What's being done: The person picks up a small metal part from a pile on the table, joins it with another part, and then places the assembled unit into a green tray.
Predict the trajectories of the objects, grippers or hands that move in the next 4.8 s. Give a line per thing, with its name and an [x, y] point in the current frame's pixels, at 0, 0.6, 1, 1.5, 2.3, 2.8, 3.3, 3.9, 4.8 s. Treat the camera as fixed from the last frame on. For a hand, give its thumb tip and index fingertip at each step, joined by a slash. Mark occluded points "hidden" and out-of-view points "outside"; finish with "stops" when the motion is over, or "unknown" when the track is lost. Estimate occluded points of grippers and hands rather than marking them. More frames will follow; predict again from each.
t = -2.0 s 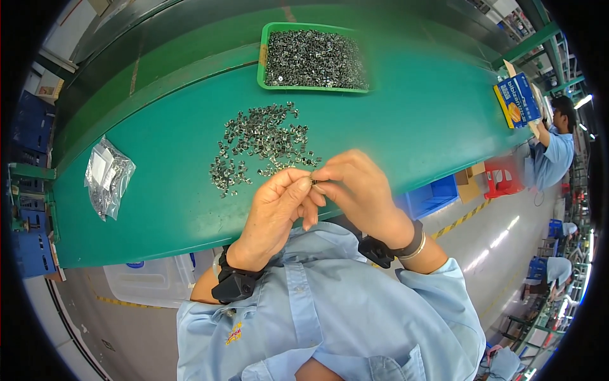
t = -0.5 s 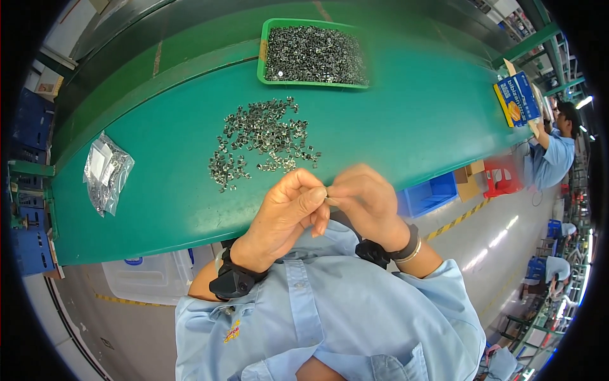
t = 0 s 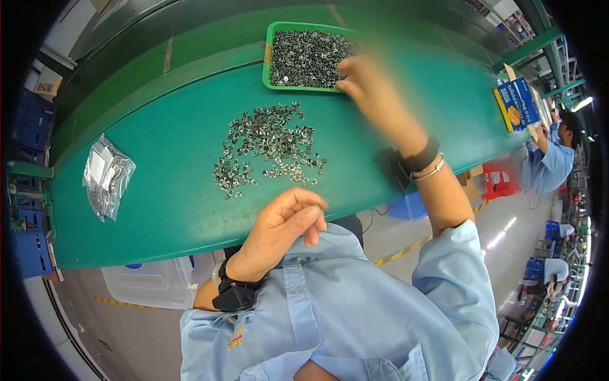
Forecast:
pile of small metal parts: [268, 143] [269, 141] [272, 137] [270, 138] [271, 138] [267, 132] [264, 130] [277, 147] [277, 147]
small metal part: hidden hidden hidden hidden hidden hidden hidden [360, 149] [326, 187]
left hand: [312, 206]/[319, 205] [298, 203]/[301, 186] [322, 207]/[327, 175] unknown
right hand: [342, 84]/[342, 75] [348, 169]/[334, 138] [348, 174]/[334, 152] [368, 133]/[363, 122] [360, 140]/[342, 130] [346, 176]/[328, 160] [318, 147]/[302, 129] [372, 152]/[369, 143] [336, 192]/[337, 181]

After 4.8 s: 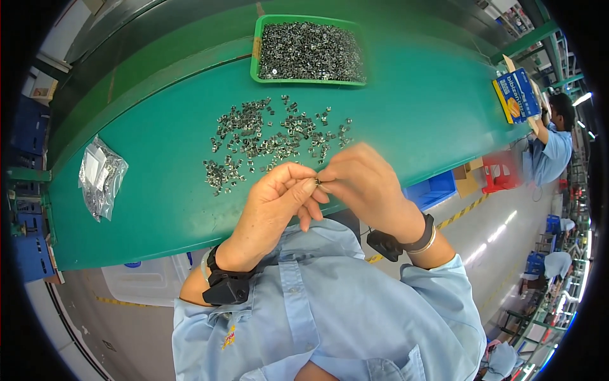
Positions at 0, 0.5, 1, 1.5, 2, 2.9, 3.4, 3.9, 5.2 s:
small metal part: [317, 181] [317, 189] [322, 199] [323, 201] [323, 196] hidden hidden hidden hidden
left hand: [308, 179]/[317, 177] [305, 183]/[314, 188] [311, 191]/[313, 197] [309, 193]/[316, 200] [311, 188]/[316, 199] [299, 181]/[311, 181] [301, 187]/[312, 187] [301, 188]/[311, 188] [325, 158]/[325, 152]
right hand: [328, 186]/[328, 175] [323, 193]/[325, 184] [324, 201]/[329, 192] [327, 206]/[331, 197] [326, 200]/[331, 195] [337, 53]/[338, 47] [357, 120]/[359, 114] [373, 108]/[373, 102] [341, 161]/[310, 131]

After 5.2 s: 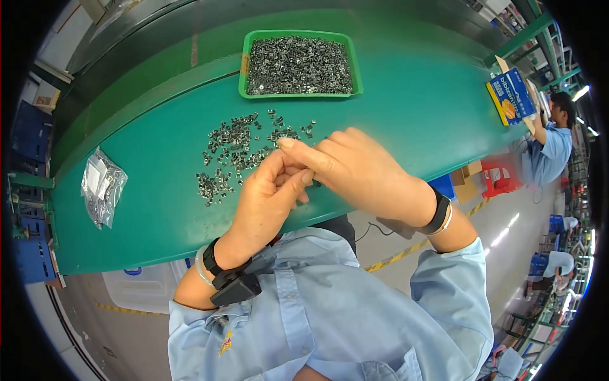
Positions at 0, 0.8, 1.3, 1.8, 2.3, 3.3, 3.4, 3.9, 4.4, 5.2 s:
small metal part: hidden [315, 163] [305, 182] [299, 194] [296, 203] [304, 211] [306, 212] [309, 207] hidden hidden
left hand: [308, 170]/[309, 164] [305, 161]/[312, 166] [294, 179]/[304, 182] [288, 192]/[300, 195] [284, 198]/[293, 203] [289, 204]/[296, 210] [291, 203]/[296, 209] [297, 203]/[303, 207] [286, 195]/[297, 190] [287, 202]/[298, 198]
right hand: [325, 173]/[292, 145] [328, 167]/[319, 127] [316, 188]/[314, 173] unknown

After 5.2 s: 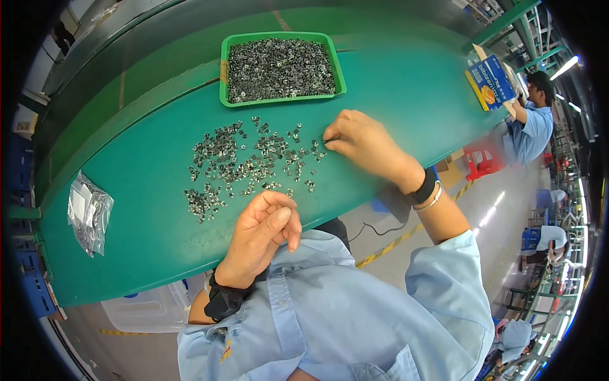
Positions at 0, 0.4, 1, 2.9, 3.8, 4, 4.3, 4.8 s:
small metal part: [324, 142] [299, 194] [293, 196] [303, 216] [304, 209] hidden hidden hidden
left hand: [282, 210]/[292, 205] [290, 201]/[300, 195] [285, 203]/[296, 200] [289, 211]/[297, 213] [289, 204]/[298, 209] [279, 198]/[293, 196] [276, 202]/[290, 198] [280, 204]/[292, 199]
right hand: [334, 147]/[331, 137] [308, 199]/[311, 189] [298, 206]/[301, 197] [308, 219]/[313, 214] [310, 207]/[315, 203] [324, 120]/[325, 117] [324, 89]/[322, 82] [338, 155]/[334, 149]

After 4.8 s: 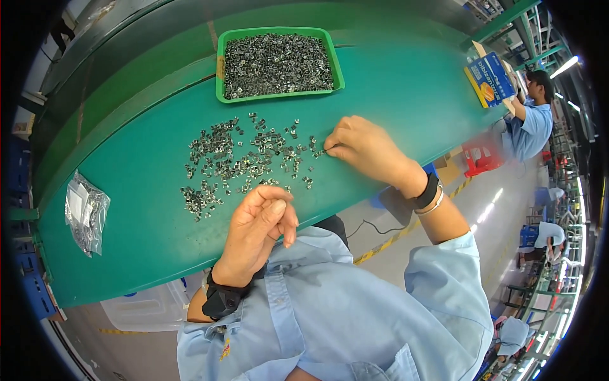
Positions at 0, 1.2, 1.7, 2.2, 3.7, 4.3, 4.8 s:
small metal part: [324, 150] [289, 199] [293, 203] [297, 214] [303, 209] hidden hidden
left hand: [277, 202]/[289, 197] [276, 197]/[291, 197] [281, 203]/[292, 200] [285, 211]/[291, 213] [291, 207]/[298, 207] [279, 204]/[289, 201] [281, 206]/[291, 203]
right hand: [335, 152]/[331, 146] [298, 201]/[297, 192] [301, 205]/[300, 197] [303, 217]/[302, 205] [306, 213]/[311, 206] [309, 74]/[309, 67] [329, 156]/[325, 147]

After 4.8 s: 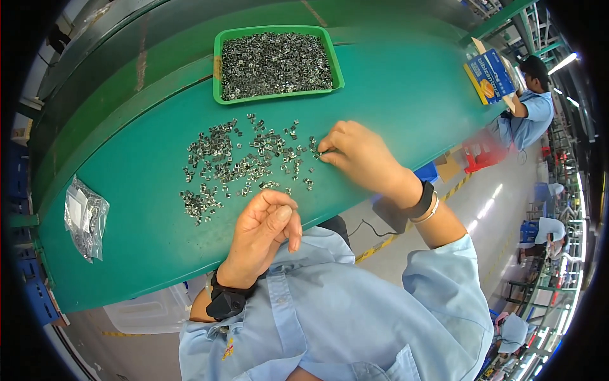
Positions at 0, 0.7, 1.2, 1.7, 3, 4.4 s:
small metal part: [318, 154] hidden hidden [299, 206] [308, 213] hidden
left hand: [282, 209]/[292, 205] [297, 202]/[301, 197] [286, 202]/[295, 205] [285, 204]/[294, 206] [296, 209]/[299, 216] [283, 204]/[295, 203]
right hand: [329, 157]/[325, 147] [313, 201]/[288, 185] [301, 217]/[291, 202] [308, 212]/[310, 203] [313, 218]/[314, 212] [317, 76]/[315, 72]

